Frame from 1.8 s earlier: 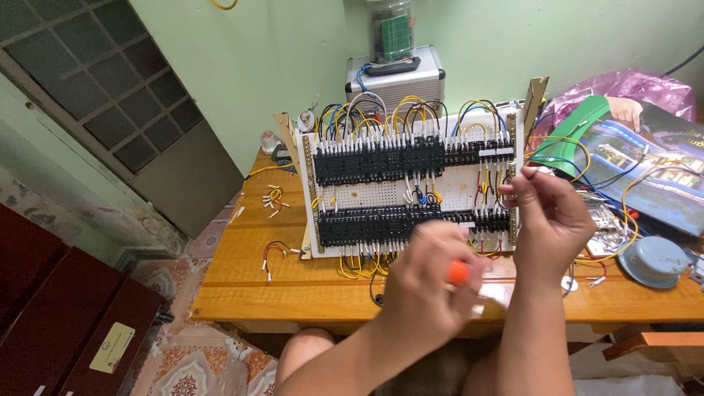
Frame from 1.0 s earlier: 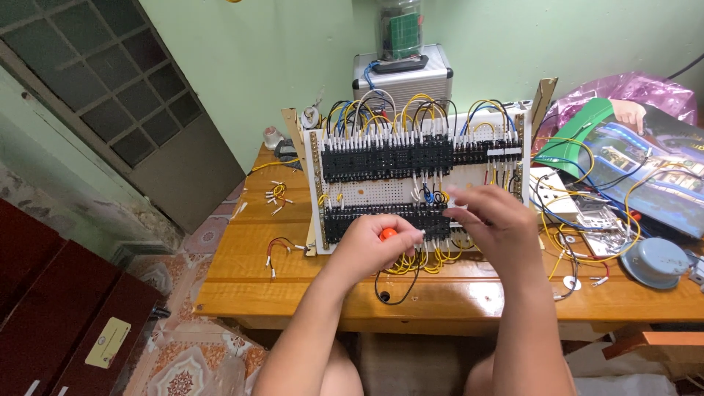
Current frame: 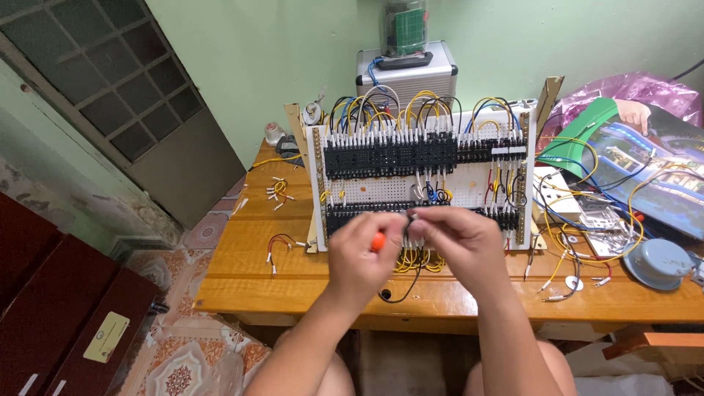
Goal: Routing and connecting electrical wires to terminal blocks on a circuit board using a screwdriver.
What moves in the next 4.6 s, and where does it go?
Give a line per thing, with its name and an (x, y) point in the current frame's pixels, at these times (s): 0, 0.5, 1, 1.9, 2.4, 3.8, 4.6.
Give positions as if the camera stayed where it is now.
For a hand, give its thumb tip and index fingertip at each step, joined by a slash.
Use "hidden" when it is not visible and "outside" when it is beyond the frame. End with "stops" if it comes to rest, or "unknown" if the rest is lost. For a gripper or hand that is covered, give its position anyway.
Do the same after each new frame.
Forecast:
orange and blue screwdriver: (377, 242) (364, 240) (381, 243) (332, 287) (329, 285) hidden (370, 250)
short black wire with white ends: (411, 215) (410, 210) (425, 216) (459, 203) (449, 200) (449, 195) (420, 205)
left hand: (401, 222)/(402, 229) (382, 217)/(399, 231) (398, 222)/(395, 238) (421, 241)/(427, 220) (416, 235)/(415, 233) (440, 254)/(434, 265) (389, 223)/(402, 232)
right hand: (418, 227)/(414, 217) (430, 241)/(426, 238) (448, 241)/(450, 227) (487, 202)/(492, 194) (483, 203)/(484, 190) (467, 209)/(476, 195) (446, 257)/(444, 246)

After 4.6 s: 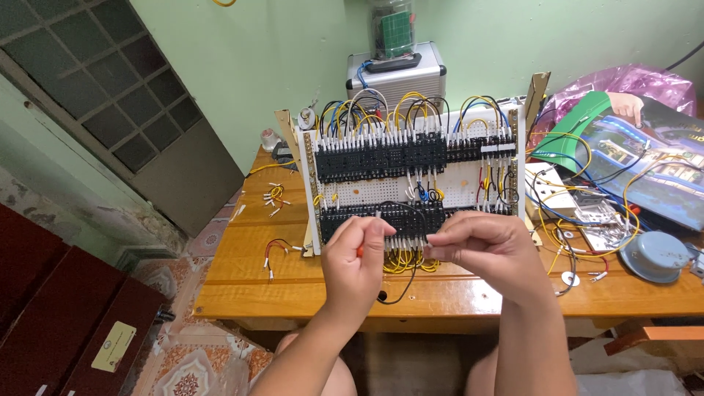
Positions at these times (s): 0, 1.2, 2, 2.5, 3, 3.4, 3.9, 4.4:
orange and blue screwdriver: (360, 252) (374, 258) (378, 264) (380, 268) (375, 261) (390, 273) (365, 257) (355, 245)
short black wire with white ends: (408, 206) (422, 214) (432, 223) (443, 232) (435, 224) (440, 228) (427, 203) (270, 229)
left hand: (377, 225)/(392, 233) (398, 232)/(409, 243) (416, 256)/(425, 261) (405, 246)/(416, 254) (398, 239)/(410, 248) (419, 256)/(427, 261) (388, 232)/(400, 245) (253, 258)/(264, 266)
right hand: (436, 257)/(433, 246) (441, 233)/(434, 222) (447, 257)/(442, 247) (446, 275)/(447, 273) (446, 275)/(443, 266) (451, 260)/(448, 253) (446, 249)/(445, 230) (506, 187)/(506, 185)

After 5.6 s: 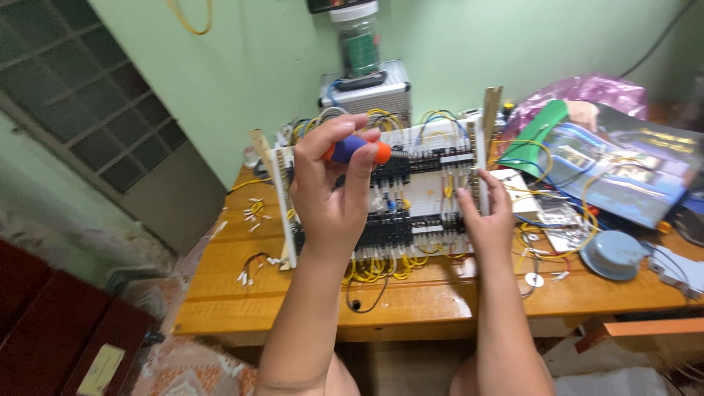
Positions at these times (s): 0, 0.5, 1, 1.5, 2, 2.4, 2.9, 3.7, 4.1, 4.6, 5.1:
orange and blue screwdriver: (363, 151) (437, 161) (442, 164) (469, 168) (467, 174) (449, 168) (458, 189) (384, 216) (394, 225) (392, 227) (402, 231)
short red wire with white ends: hidden hidden hidden hidden hidden hidden hidden (442, 198) (437, 206) (460, 214) (463, 205)
left hand: (367, 153)/(351, 133) (453, 165)/(452, 148) (468, 175)/(473, 164) (473, 175)/(506, 156) (466, 180)/(503, 160) (473, 176)/(466, 169) (469, 179)/(468, 148) (392, 226)/(379, 208) (403, 235)/(393, 217) (400, 236)/(391, 220) (411, 240)/(403, 224)
right hand: (459, 191)/(475, 172) (458, 194)/(485, 171) (454, 193)/(457, 192) (452, 195)/(462, 180) (449, 192)/(468, 183) (462, 196)/(471, 193) (446, 204)/(467, 187) (442, 205)/(443, 192) (442, 205)/(438, 201) (465, 210)/(458, 192) (472, 209)/(466, 192)

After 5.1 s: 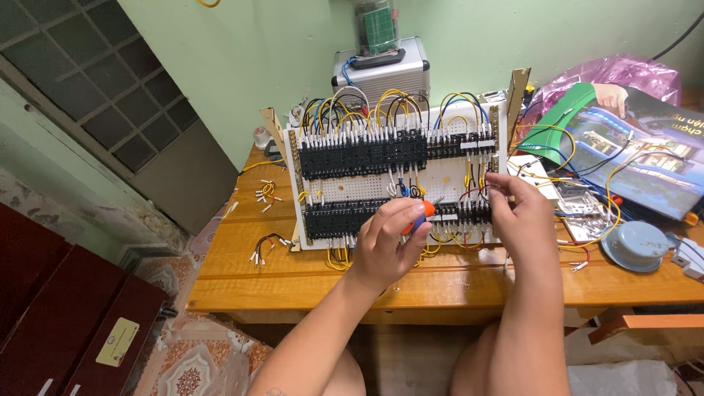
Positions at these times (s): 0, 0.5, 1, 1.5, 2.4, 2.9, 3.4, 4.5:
orange and blue screwdriver: (421, 217) (425, 220) (452, 228) (479, 237) (474, 242) (424, 246) (386, 249) (334, 235)
short red wire with white ends: (484, 191) (478, 201) (463, 191) (463, 189) (468, 173) (450, 185) (416, 218) (389, 198)
left hand: (430, 226)/(423, 210) (432, 231)/(426, 213) (464, 246)/(469, 229) (488, 253)/(519, 242) (502, 249)/(494, 230) (430, 219)/(437, 187) (405, 244)/(405, 233) (352, 216)/(353, 216)
right hand: (493, 196)/(487, 179) (480, 199)/(475, 207) (475, 184)/(468, 188) (475, 184)/(468, 190) (481, 172)/(469, 176) (471, 185)/(460, 190) (430, 210)/(427, 214) (427, 222)/(424, 206)

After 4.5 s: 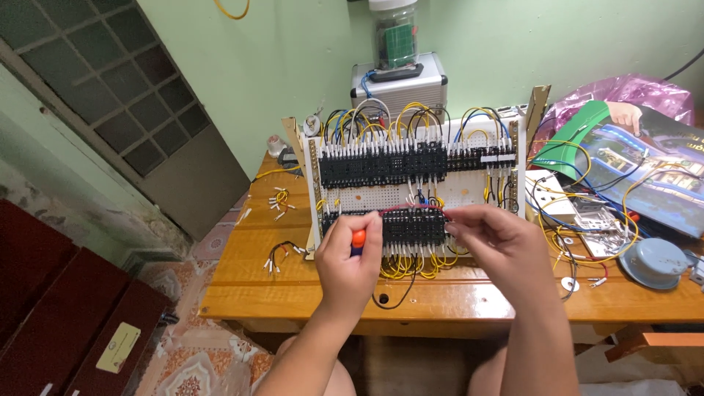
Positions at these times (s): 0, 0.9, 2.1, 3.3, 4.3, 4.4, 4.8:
orange and blue screwdriver: (357, 242) (414, 292) (374, 272) (401, 301) (390, 307) (403, 316) (387, 310)
short red wire with white ends: (412, 207) (426, 231) (413, 230) (424, 241) (414, 248) (436, 242) (411, 241)
left hand: (377, 224)/(377, 225) (437, 278)/(423, 288) (397, 259)/(398, 267) (431, 284)/(422, 293) (396, 265)/(395, 274) (424, 282)/(421, 295) (386, 276)/(390, 280)
right hand: (450, 233)/(446, 216) (451, 217)/(449, 212) (443, 239)/(449, 232) (434, 233)/(437, 220) (437, 284)/(440, 277) (460, 263)/(460, 252) (429, 275)/(432, 270)

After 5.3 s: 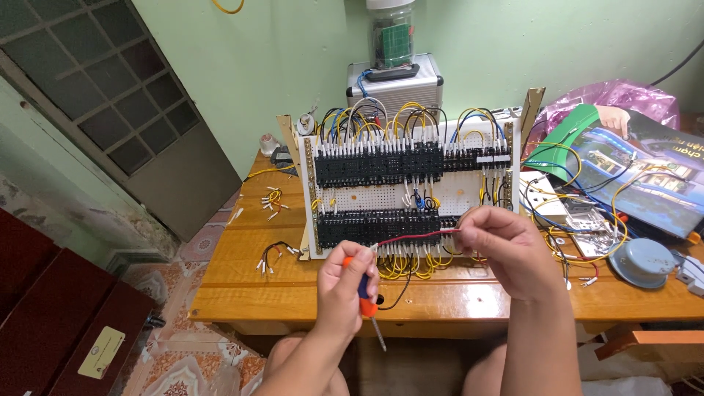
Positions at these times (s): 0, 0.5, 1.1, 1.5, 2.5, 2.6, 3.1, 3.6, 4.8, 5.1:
orange and blue screwdriver: (364, 297) (289, 291) (285, 284) (285, 287) (479, 163) (481, 162) (485, 167) (488, 163) (485, 168) (484, 170)
short red wire with white ends: (415, 235) (294, 217) hidden hidden (281, 244) stops
left hand: (368, 252)/(367, 262) (261, 240)/(263, 245) (264, 245)/(267, 243) (266, 251)/(268, 245) (502, 167)/(484, 148) (507, 168)/(493, 148) (511, 166)/(506, 151) (511, 164)/(506, 148) (511, 177)/(538, 153) (494, 187)/(505, 171)
right hand: (466, 234)/(465, 240) (407, 240)/(399, 232) (490, 205)/(482, 199) (505, 198)/(499, 192) (483, 187)/(483, 186) (477, 190)/(484, 186) (482, 193)/(487, 184) (482, 189)/(485, 190) (491, 192)/(491, 206) (484, 195)/(491, 194)

